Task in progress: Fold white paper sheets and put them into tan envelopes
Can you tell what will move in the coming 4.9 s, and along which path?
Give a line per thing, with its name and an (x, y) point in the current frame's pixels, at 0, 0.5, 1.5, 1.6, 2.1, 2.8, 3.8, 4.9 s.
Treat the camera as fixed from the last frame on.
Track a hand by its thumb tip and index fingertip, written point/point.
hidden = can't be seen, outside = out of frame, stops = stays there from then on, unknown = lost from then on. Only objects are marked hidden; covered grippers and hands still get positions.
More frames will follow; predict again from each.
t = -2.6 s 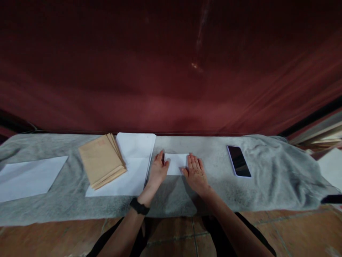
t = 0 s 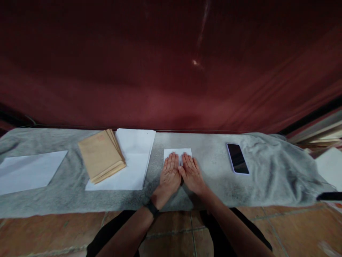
left hand: (177, 169)/(178, 156) (174, 167)/(167, 156) (176, 161)/(172, 150) (175, 160)/(170, 150) (171, 160)/(163, 150) (179, 165)/(182, 155) (185, 165)/(188, 156) (174, 177)/(173, 164)
right hand: (180, 168)/(182, 156) (185, 168)/(190, 156) (182, 159)/(185, 150) (182, 159)/(186, 149) (185, 160)/(190, 150) (182, 167)/(182, 156) (191, 161)/(185, 157) (182, 163)/(183, 151)

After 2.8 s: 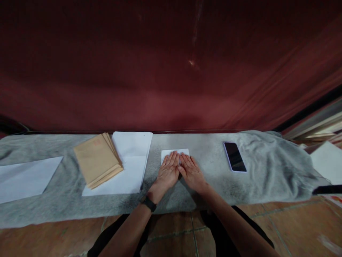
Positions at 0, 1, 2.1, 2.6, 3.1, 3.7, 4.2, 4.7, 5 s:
left hand: (177, 166)/(179, 156) (183, 166)/(185, 157) (172, 178)/(171, 165) (175, 163)/(170, 152) (177, 165)/(177, 153) (181, 171)/(178, 157) (178, 171)/(168, 156) (180, 175)/(173, 158) (184, 178)/(181, 162)
right hand: (180, 168)/(179, 157) (188, 161)/(182, 157) (180, 164)/(181, 152) (182, 165)/(182, 154) (184, 163)/(184, 152) (186, 165)/(186, 153) (188, 165)/(189, 153) (186, 166)/(186, 153) (181, 170)/(178, 159)

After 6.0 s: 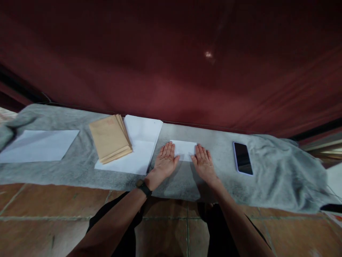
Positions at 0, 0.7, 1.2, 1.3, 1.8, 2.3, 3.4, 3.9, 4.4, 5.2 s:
tan envelope: (108, 137) (108, 137) (108, 137) (108, 137) hidden hidden (167, 135) (178, 140) (181, 152) (181, 151)
left hand: (178, 156)/(174, 146) (184, 152)/(184, 143) (178, 150)/(174, 140) (178, 150)/(173, 140) (173, 151)/(168, 141) unknown
right hand: (193, 158)/(196, 147) (189, 153)/(190, 144) (190, 153)/(194, 143) (190, 153)/(195, 143) (193, 153)/(197, 144) (193, 154)/(197, 145) (190, 147)/(189, 146) (191, 150)/(190, 147) (196, 155)/(192, 151) (207, 146)/(207, 145)

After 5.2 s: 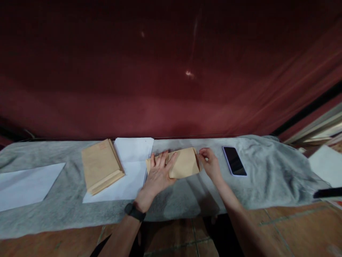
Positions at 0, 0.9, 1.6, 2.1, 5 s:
tan envelope: (174, 165) (177, 168) (180, 169) (181, 169) (177, 177)
left hand: (176, 178)/(176, 154) (177, 180)/(181, 158) (178, 185)/(179, 157) (179, 185)/(180, 157) (174, 185)/(182, 165)
right hand: (198, 156)/(198, 155) (197, 158)/(194, 157) (199, 161)/(203, 160) (201, 169)/(200, 162) unknown

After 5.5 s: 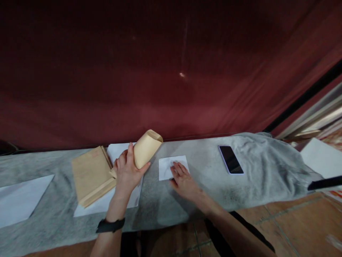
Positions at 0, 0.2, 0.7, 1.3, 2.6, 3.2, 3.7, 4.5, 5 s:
folded white paper: (173, 168) (170, 170) (155, 167) (189, 163) (196, 158) (202, 160) (208, 161) (212, 160) hidden
tan envelope: (137, 154) (139, 156) (136, 164) (149, 169) (153, 168) (163, 168) (165, 170) stops
left hand: (148, 161)/(130, 145) (148, 162)/(132, 145) (143, 172)/(132, 150) (153, 181)/(152, 156) (155, 181)/(155, 156) (164, 181)/(166, 156) (166, 184)/(168, 158) (168, 184)/(171, 159) (168, 182)/(171, 159)
right hand: (172, 180)/(169, 169) (168, 182)/(165, 172) (176, 170)/(169, 167) (202, 155)/(202, 156) (196, 167)/(196, 166) (190, 162)/(192, 167) (188, 166)/(189, 170) (186, 170)/(186, 171) (187, 170)/(186, 170)

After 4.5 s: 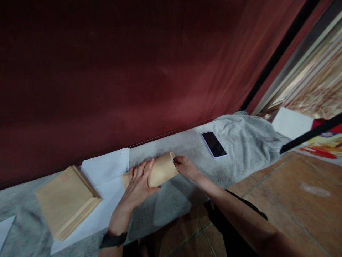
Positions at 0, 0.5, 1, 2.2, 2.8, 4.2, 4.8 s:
tan envelope: (153, 172) (153, 171) (157, 155) (156, 161) (163, 170) stops
left hand: (156, 185)/(153, 160) (156, 184)/(153, 160) (151, 170)/(135, 154) (158, 180)/(157, 179) (152, 176)/(153, 180) (172, 198)/(176, 183) (168, 195)/(175, 182)
right hand: (173, 166)/(172, 168) (174, 166)/(173, 166) (176, 159)/(176, 158) (178, 166)/(178, 166) (169, 178)/(163, 167) (156, 162)/(154, 153) (159, 176)/(153, 174)

